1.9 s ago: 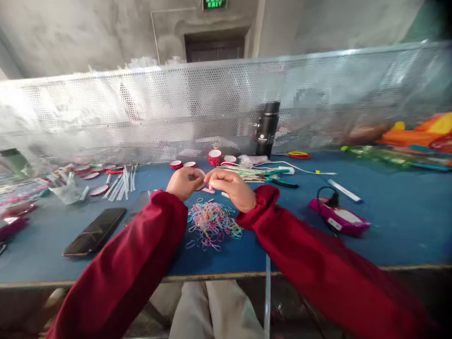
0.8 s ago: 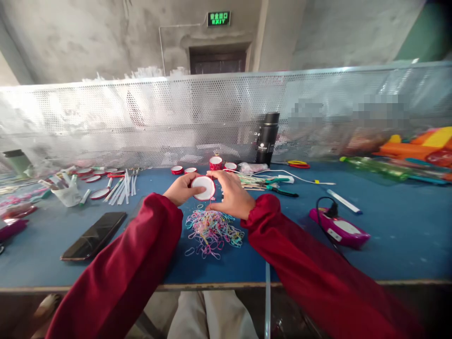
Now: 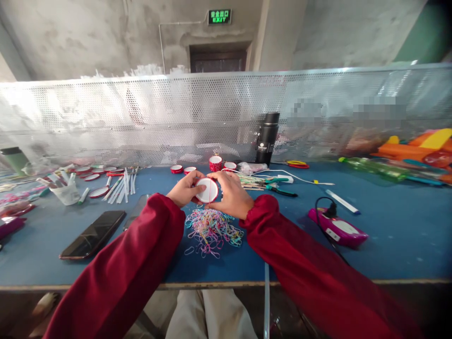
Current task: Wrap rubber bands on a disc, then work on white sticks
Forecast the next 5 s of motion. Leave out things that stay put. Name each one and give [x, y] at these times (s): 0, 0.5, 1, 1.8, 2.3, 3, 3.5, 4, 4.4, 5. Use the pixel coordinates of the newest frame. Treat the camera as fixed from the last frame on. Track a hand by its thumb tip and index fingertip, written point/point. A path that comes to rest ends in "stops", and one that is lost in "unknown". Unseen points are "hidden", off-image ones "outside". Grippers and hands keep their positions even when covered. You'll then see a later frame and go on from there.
white disc with red rim: [207, 190] [207, 191] [195, 180] [205, 188] [204, 191] [205, 190] [209, 182] [209, 184] [209, 182] [204, 188]
pink rubber band: [210, 190] [209, 192] [198, 180] [208, 187] [206, 191] [208, 189] [212, 182] [211, 184] [212, 182] [208, 187]
left hand: [210, 187]/[204, 181] [214, 189]/[206, 185] [199, 171]/[198, 171] [208, 175]/[204, 175] [205, 176]/[205, 180] [207, 177]/[208, 174] [215, 196]/[211, 169] [210, 196]/[212, 173] [215, 187]/[210, 170] [205, 176]/[201, 177]
right hand: [205, 206]/[207, 178] [204, 208]/[207, 182] [203, 191]/[205, 189] [208, 186]/[211, 187] [208, 190]/[212, 190] [209, 189]/[212, 185] [214, 185]/[213, 174] [214, 186]/[213, 176] [215, 183]/[215, 175] [209, 186]/[214, 186]

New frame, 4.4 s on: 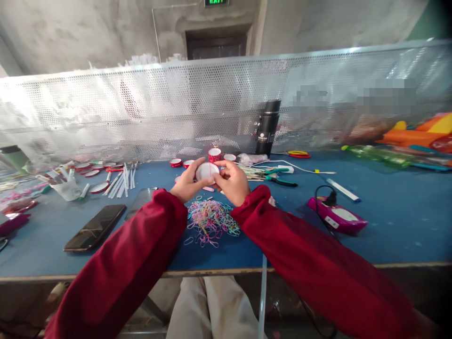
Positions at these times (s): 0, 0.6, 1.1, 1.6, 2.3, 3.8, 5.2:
white disc with red rim: [207, 173] [202, 180] [202, 182] [202, 181] [187, 168] [189, 169] [193, 170]
left hand: [213, 178]/[208, 161] [203, 167]/[199, 168] [203, 168]/[199, 170] [210, 176]/[206, 167] [183, 167]/[183, 161] [186, 171]/[186, 155] [191, 172]/[193, 169]
right hand: [213, 175]/[213, 166] [208, 178]/[212, 178] [207, 179]/[211, 180] [206, 178]/[212, 180] [203, 219]/[197, 210] [213, 215]/[209, 217] [210, 187]/[209, 184]

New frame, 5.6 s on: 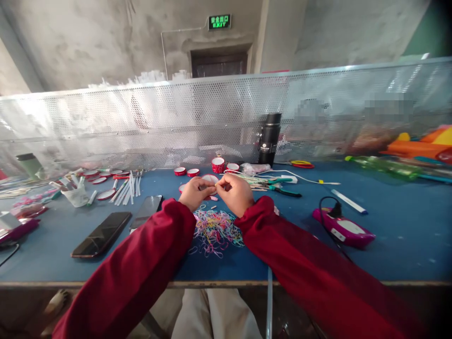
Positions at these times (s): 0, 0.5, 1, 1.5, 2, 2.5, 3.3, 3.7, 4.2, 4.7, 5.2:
white disc with red rim: [210, 181] [209, 181] [207, 183] [204, 184] [211, 191] [212, 191] [213, 191] [210, 185] [207, 183] [209, 188] [208, 191]
right hand: [218, 185]/[220, 189] [215, 188]/[216, 191] [213, 188]/[209, 192] [211, 203]/[215, 167] [209, 209]/[209, 179] [209, 208]/[210, 179] [207, 206]/[210, 181] [207, 195]/[210, 187] [219, 175]/[216, 179] [214, 186]/[214, 183] [212, 185]/[212, 184]

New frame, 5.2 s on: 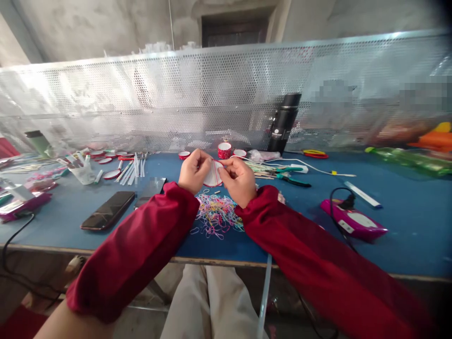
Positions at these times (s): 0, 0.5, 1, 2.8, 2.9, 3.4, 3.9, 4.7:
white disc with red rim: [213, 174] [218, 168] [200, 157] hidden [201, 164] [213, 172] stops
yellow rubber band: hidden hidden hidden hidden hidden [223, 170] [220, 173] [232, 159]
left hand: [210, 159]/[210, 163] [215, 160]/[213, 164] [195, 153]/[195, 152] unknown
right hand: [219, 169]/[219, 167] [223, 164]/[225, 161] [213, 196]/[210, 197] [228, 196]/[224, 197] [227, 192]/[223, 194] [224, 171]/[225, 173] [220, 173]/[221, 175] [227, 161]/[226, 143]

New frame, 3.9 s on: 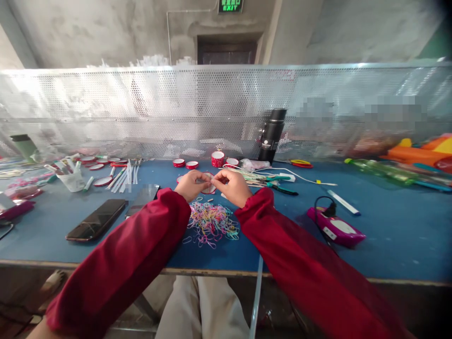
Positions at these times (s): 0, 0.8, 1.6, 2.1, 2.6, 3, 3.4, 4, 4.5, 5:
white disc with red rim: [208, 184] [206, 182] [212, 184] [213, 185] [213, 183] [213, 180] [208, 174] [209, 175] [202, 172] [201, 171]
yellow rubber band: [212, 181] [223, 168] [216, 184] [216, 185] [217, 183] [217, 179] [212, 173] [211, 175] [204, 170] [204, 169]
left hand: [211, 183]/[209, 184] [208, 178]/[207, 179] [210, 183]/[207, 175] [211, 182]/[212, 172] [212, 180]/[214, 170] [211, 176]/[211, 167] [206, 172]/[205, 162] [206, 174]/[202, 165] [199, 170]/[194, 173] [198, 169]/[193, 172]
right hand: [212, 181]/[213, 183] [219, 170]/[217, 153] [204, 202]/[209, 172] [206, 204]/[210, 175] [205, 202]/[211, 172] [205, 198]/[215, 167] [205, 183]/[212, 175] [222, 167]/[220, 171] [215, 176]/[217, 180] [217, 206]/[216, 206]

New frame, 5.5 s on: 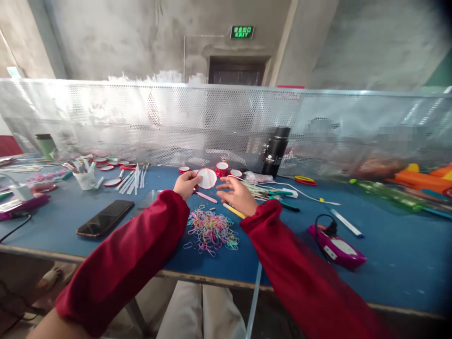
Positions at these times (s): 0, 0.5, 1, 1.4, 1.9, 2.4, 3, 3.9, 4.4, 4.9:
white disc with red rim: [206, 178] [193, 168] [202, 176] [199, 187] [199, 198] [201, 205] stops
small pale rubber band: hidden hidden hidden [213, 208] [213, 206] [216, 201] [224, 203] [215, 193] stops
left hand: [203, 177]/[198, 181] [192, 170]/[187, 173] [200, 177]/[198, 172] [200, 181]/[204, 175] [208, 189]/[209, 190] [215, 202]/[215, 200] [210, 192]/[208, 192] [213, 198]/[212, 196] [215, 196]/[211, 198] [214, 195]/[213, 194]
right hand: [216, 194]/[216, 183] [227, 177]/[221, 182] [218, 220]/[217, 219] [216, 209]/[216, 208] [218, 203]/[220, 204] [219, 200]/[221, 201] [224, 206]/[225, 206] [215, 193]/[215, 194] stops

